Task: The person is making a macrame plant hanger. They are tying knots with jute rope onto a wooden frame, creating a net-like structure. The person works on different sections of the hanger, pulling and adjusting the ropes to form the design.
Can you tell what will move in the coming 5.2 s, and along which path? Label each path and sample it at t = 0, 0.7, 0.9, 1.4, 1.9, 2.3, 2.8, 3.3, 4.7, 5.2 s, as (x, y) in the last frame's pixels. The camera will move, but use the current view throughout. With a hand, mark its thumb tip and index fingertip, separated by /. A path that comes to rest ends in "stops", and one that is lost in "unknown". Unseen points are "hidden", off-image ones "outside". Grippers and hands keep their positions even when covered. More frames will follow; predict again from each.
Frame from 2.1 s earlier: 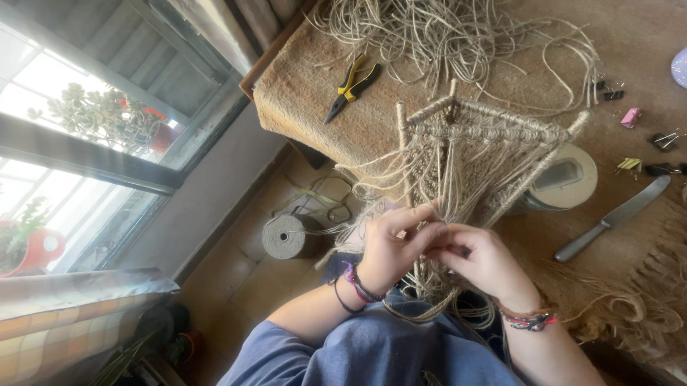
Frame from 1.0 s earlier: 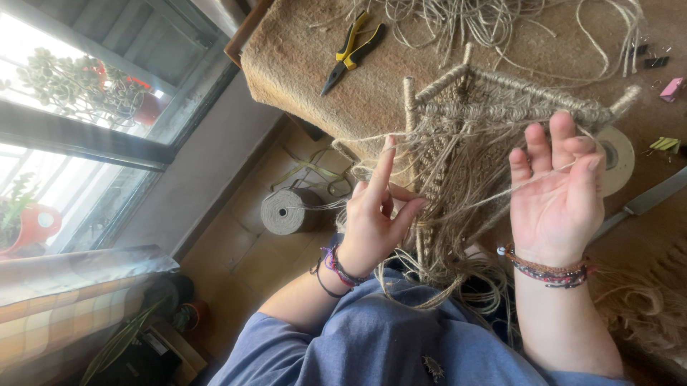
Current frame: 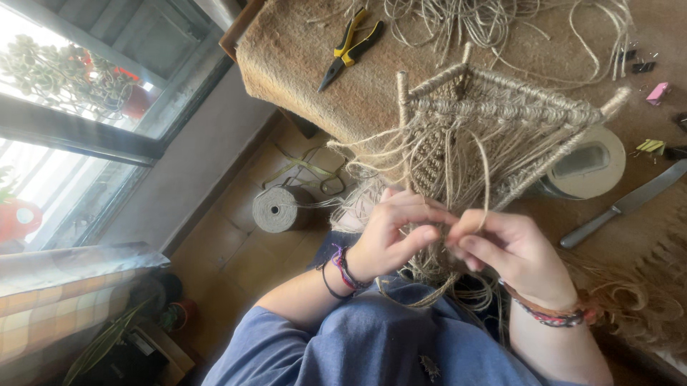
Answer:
left hand: (436, 234)/(455, 225) (373, 205)/(381, 182) (437, 220)/(438, 205) (470, 223)/(438, 206) (444, 188)/(426, 201) (442, 194)/(439, 195) (446, 194)/(440, 195) (440, 188)/(430, 193) (449, 197)/(429, 207) (447, 191)/(442, 195)
right hand: (460, 240)/(454, 247) (454, 197)/(460, 185) (455, 193)/(460, 180) (457, 203)/(498, 152) (532, 226)/(522, 228) (485, 255)/(484, 218) (448, 206)/(461, 218) (532, 253)/(507, 268) (473, 254)/(468, 241) (444, 216)/(442, 220)

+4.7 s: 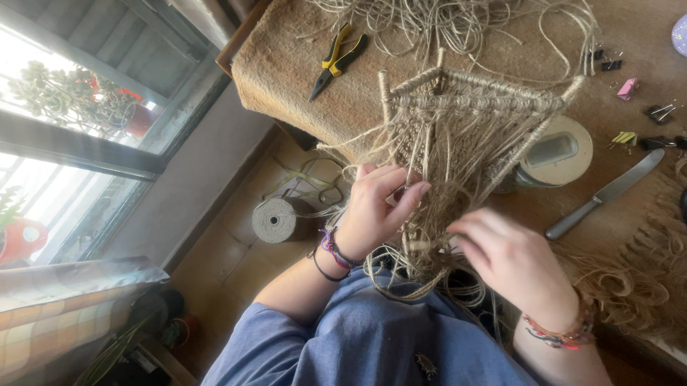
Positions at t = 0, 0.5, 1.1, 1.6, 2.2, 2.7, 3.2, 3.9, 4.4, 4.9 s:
left hand: (427, 187)/(410, 198) (425, 182)/(422, 187) (436, 206)/(427, 169) (419, 192)/(365, 131) (396, 195)/(343, 126) (383, 195)/(345, 129) (406, 219)/(398, 191) (368, 209)/(378, 211) (378, 191)/(380, 191) (458, 130)/(457, 120)
right hand: (457, 244)/(452, 232) (428, 210)/(426, 213) (423, 223)/(430, 222) (500, 147)/(467, 153) (556, 144)/(536, 138) (568, 131)/(547, 119) (508, 180)/(480, 208) (418, 153)/(448, 140) (438, 183)/(458, 203) (446, 201)/(462, 207)

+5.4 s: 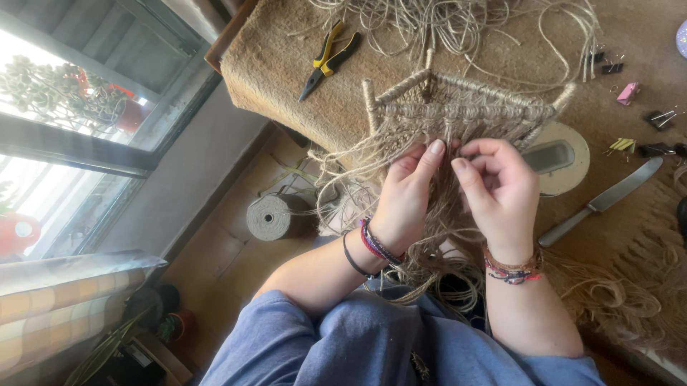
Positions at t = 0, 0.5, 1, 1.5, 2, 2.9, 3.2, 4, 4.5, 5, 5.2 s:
left hand: (444, 141)/(455, 140) (443, 145)/(447, 142) (440, 161)/(455, 172) (436, 190)/(440, 210) (415, 184)/(432, 180) (426, 184)/(421, 184) (426, 192)/(412, 203) (402, 195)/(428, 210) (418, 210)/(441, 191) (405, 197)/(417, 207) (411, 198)/(416, 202)
right hand: (458, 158)/(463, 154) (457, 162)/(459, 165) (466, 171)/(463, 171) (438, 171)/(439, 179) (442, 181)/(445, 194) (445, 194)/(451, 204) (456, 194)/(454, 189) (435, 200)/(435, 202) (466, 222)/(448, 240) (444, 238)/(437, 235) (461, 203)/(457, 195)

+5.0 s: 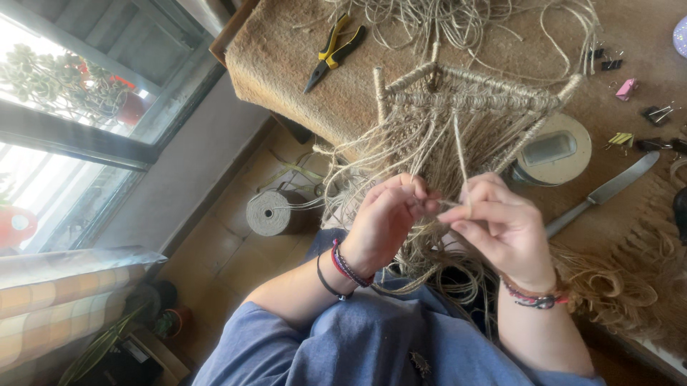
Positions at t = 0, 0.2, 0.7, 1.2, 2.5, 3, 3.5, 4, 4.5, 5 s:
left hand: (412, 184)/(424, 194) (418, 185)/(423, 189) (425, 188)/(420, 189) (430, 197)/(429, 203) (346, 234)/(341, 244) (406, 237)/(393, 216) (394, 257)/(370, 251) (412, 174)/(414, 173) (426, 208)/(414, 191) (426, 202)/(415, 190)
right hand: (451, 224)/(444, 221) (467, 190)/(463, 183) (441, 190)/(437, 181) (449, 182)/(452, 173) (466, 183)/(473, 172) (464, 188)/(464, 180) (475, 186)/(474, 177) (494, 189)/(488, 186) (437, 206)/(437, 195) (428, 222)/(422, 217)

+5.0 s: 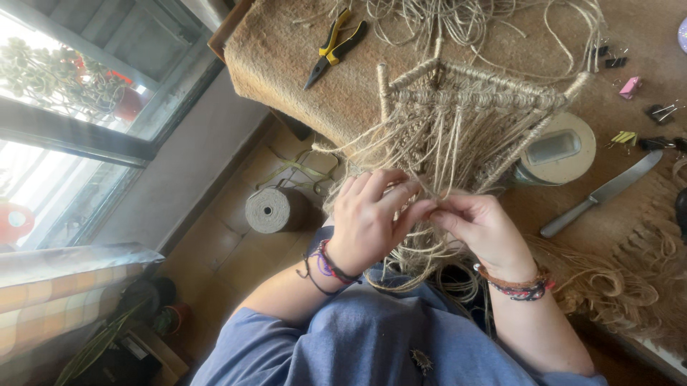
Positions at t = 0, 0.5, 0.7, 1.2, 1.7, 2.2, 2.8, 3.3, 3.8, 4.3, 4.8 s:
left hand: (428, 201)/(417, 189) (424, 190)/(407, 147) (419, 185)/(393, 135) (416, 190)/(369, 136) (415, 200)/(375, 137) (428, 208)/(383, 154) (454, 224)/(443, 200) (439, 204)/(429, 205) (387, 182)/(400, 184) (426, 193)/(406, 207) (450, 184)/(439, 179)
right hand: (429, 221)/(423, 216) (519, 152)/(499, 166) (551, 139)/(528, 153) (576, 149)/(549, 162) (578, 145)/(562, 160) (579, 149)/(555, 147) (452, 199)/(443, 200) (441, 179)/(436, 179) (438, 175)/(438, 175) (448, 171)/(444, 169) (449, 183)/(479, 155)

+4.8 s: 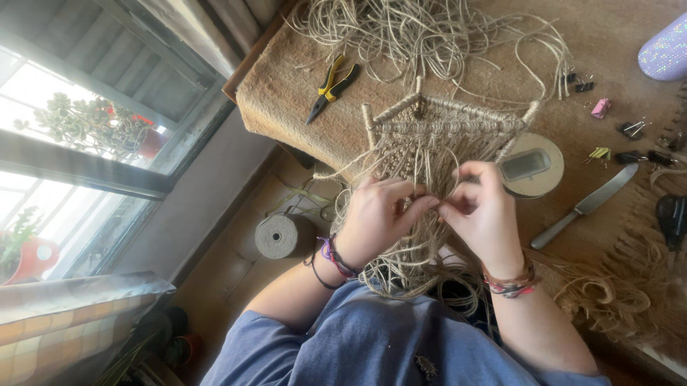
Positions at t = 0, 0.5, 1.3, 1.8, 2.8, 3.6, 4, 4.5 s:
left hand: (433, 201)/(424, 197) (427, 196)/(416, 193) (430, 200)/(422, 201) (427, 198)/(419, 202) (429, 198)/(421, 203) (429, 201)/(424, 207) (430, 200)/(424, 206) (430, 221)/(417, 202)
right hand: (436, 201)/(461, 175) (505, 229)/(501, 245) (446, 203)/(442, 196) (471, 203)/(462, 202) (440, 222)/(443, 219) (422, 225)/(420, 229) (415, 229)/(416, 227) (416, 239)/(412, 239)

